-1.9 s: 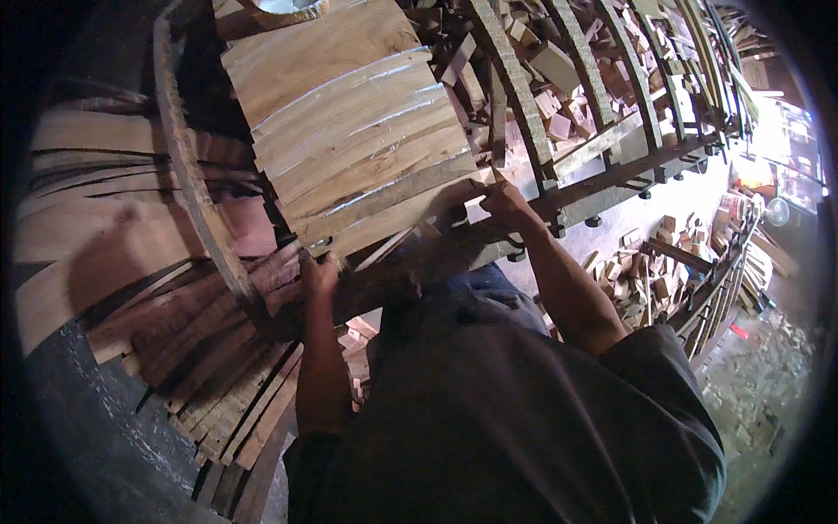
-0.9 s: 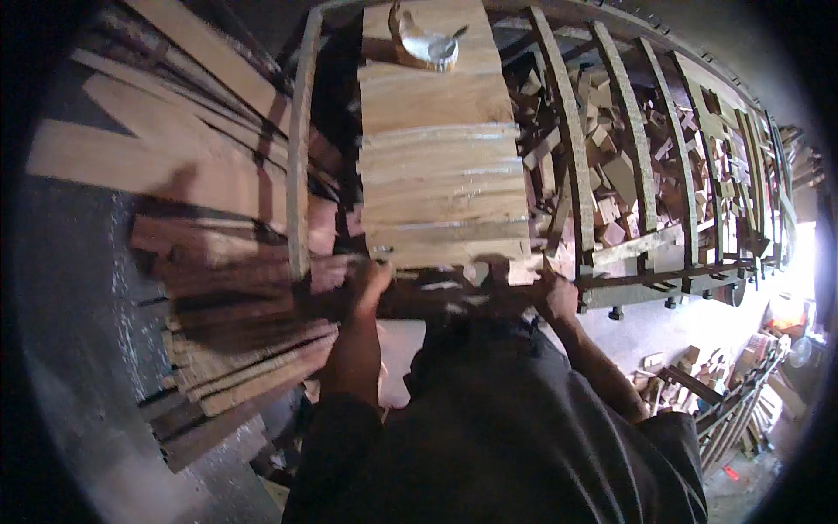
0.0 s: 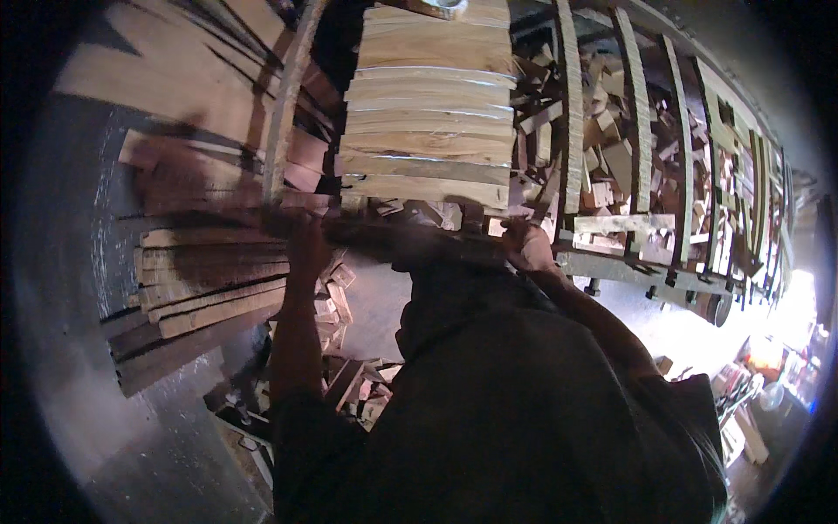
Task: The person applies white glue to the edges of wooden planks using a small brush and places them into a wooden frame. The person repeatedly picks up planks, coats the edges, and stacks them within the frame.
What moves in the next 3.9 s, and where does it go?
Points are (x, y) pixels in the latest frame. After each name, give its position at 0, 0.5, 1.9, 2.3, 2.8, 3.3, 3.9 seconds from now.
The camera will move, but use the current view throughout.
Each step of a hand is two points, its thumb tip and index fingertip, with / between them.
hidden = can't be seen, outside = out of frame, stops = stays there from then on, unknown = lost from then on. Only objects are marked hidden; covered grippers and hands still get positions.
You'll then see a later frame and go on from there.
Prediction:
short narrow wood strip: (625, 224) (625, 224) (625, 224) (630, 239) (616, 191) (689, 327) (604, 468)
long dark metal clamp bar: (557, 255) (612, 226) (612, 226) (612, 226) hidden hidden hidden
left hand: (322, 237)/(321, 220) (310, 240)/(304, 235) (483, 263)/(487, 253) (570, 211)/(577, 192) (566, 183)/(569, 168) (646, 324)/(648, 311) (591, 443)/(590, 436)
right hand: (510, 239)/(509, 226) (575, 270)/(575, 262) (497, 412)/(503, 404) (510, 445)/(516, 440) (538, 455)/(545, 450) (589, 439)/(594, 434) (597, 457)/(596, 456)

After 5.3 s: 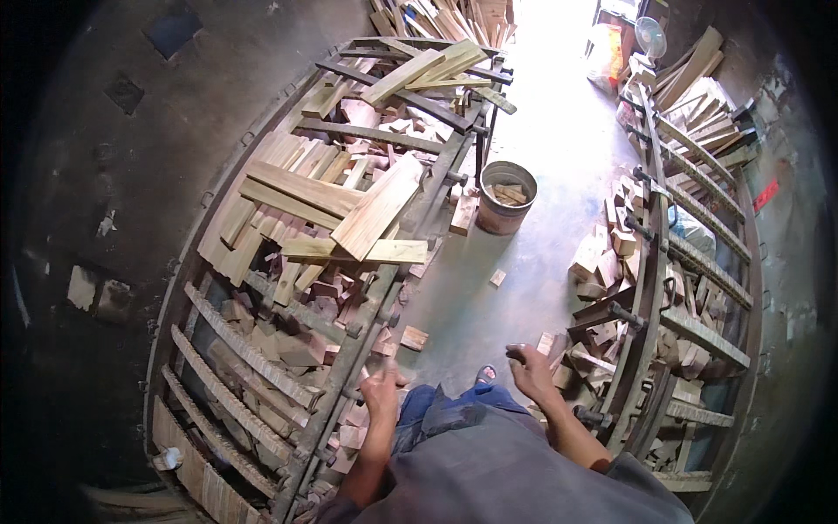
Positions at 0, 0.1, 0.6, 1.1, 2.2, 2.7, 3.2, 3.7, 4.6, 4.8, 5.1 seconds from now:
wide tan wooden plank: (378, 207) (378, 207) (371, 208) (381, 204) (392, 173) (383, 172) (401, 185) (402, 191) (400, 190) (396, 189) (393, 189)
left hand: (391, 363)/(401, 378) (374, 353)/(389, 363) (354, 249)/(337, 250) (366, 238)/(362, 237) (368, 209)/(333, 225) (374, 244)/(342, 264) (369, 244)/(345, 273) (363, 238)/(350, 249) (330, 264)/(340, 247) (333, 260)/(343, 246) (341, 252)/(348, 256)
right hand: (514, 362)/(511, 350) (510, 350)/(506, 338) (498, 300)/(490, 290) (395, 227)/(393, 235) (422, 173)/(413, 171) (406, 170)/(398, 168) (412, 175)/(410, 175) (419, 184)/(417, 180) (419, 182)/(411, 179) (411, 183)/(411, 178) (406, 179)/(403, 173)

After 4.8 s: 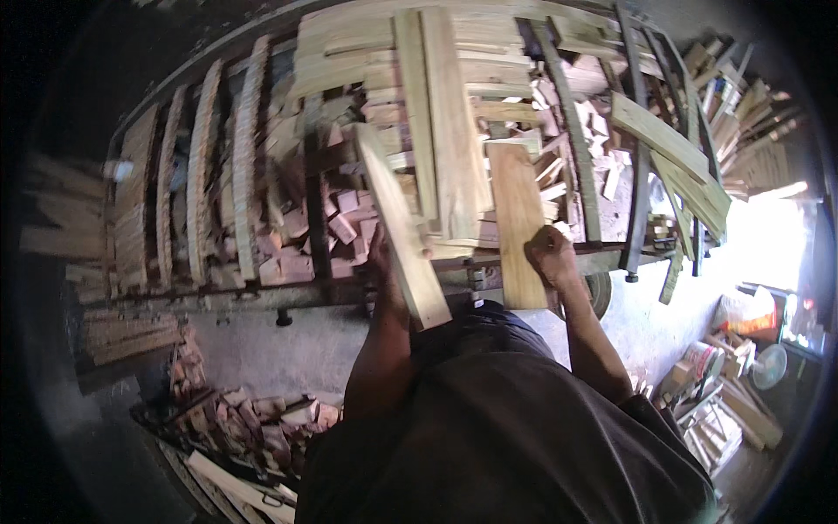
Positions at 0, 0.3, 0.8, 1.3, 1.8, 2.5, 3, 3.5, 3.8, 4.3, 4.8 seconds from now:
wide tan wooden plank: (517, 225) (515, 222) (515, 227) (512, 230) (520, 226) (503, 245) stops
narrow pale yellow plank: (401, 227) (401, 209) (409, 209) (383, 201) (421, 188) (222, 338) (152, 436) (104, 337) (104, 311) (104, 310) (108, 305)
left hand: (380, 225)/(407, 217) (400, 215)/(404, 217) (406, 230)/(403, 224) (370, 230)/(376, 227) (399, 220)/(387, 206) (222, 325)/(239, 289) (154, 398)/(150, 385) (188, 399)/(191, 391) (178, 401)/(182, 397) (134, 358)/(137, 358) (116, 295)/(115, 289)
right hand: (532, 248)/(538, 245) (534, 243)/(540, 230) (530, 247)/(536, 232) (527, 253)/(534, 245) (478, 277)/(495, 242) (341, 406)/(319, 357) (246, 429)/(231, 407) (152, 326)/(151, 314) (138, 296)/(138, 286) (140, 299)/(141, 286) (151, 291)/(159, 278)

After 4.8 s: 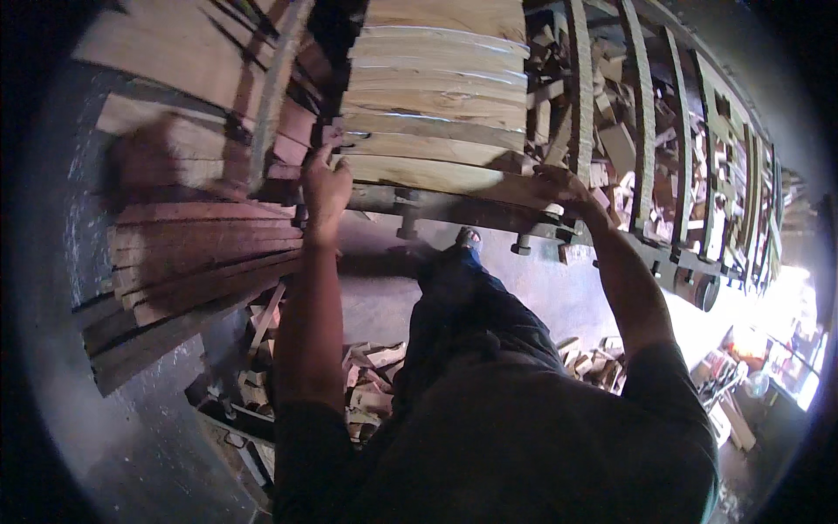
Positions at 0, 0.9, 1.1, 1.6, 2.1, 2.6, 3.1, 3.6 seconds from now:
narrow pale yellow plank: (443, 179) (437, 183) (436, 184) (433, 181) (424, 183) (541, 125) (609, 259) (650, 300)
left hand: (342, 157)/(327, 144) (334, 160)/(321, 159) (333, 161)/(318, 158) (329, 164)/(317, 159) (328, 161)/(311, 154) (321, 156)/(311, 163) (338, 167)/(325, 145) (644, 338)/(645, 322)
right hand: (543, 194)/(535, 175) (536, 206)/(531, 191) (536, 207)/(530, 190) (540, 209)/(531, 188) (524, 199)/(522, 188) (620, 226)/(616, 229) (588, 350)/(565, 355) (620, 381)/(604, 384)

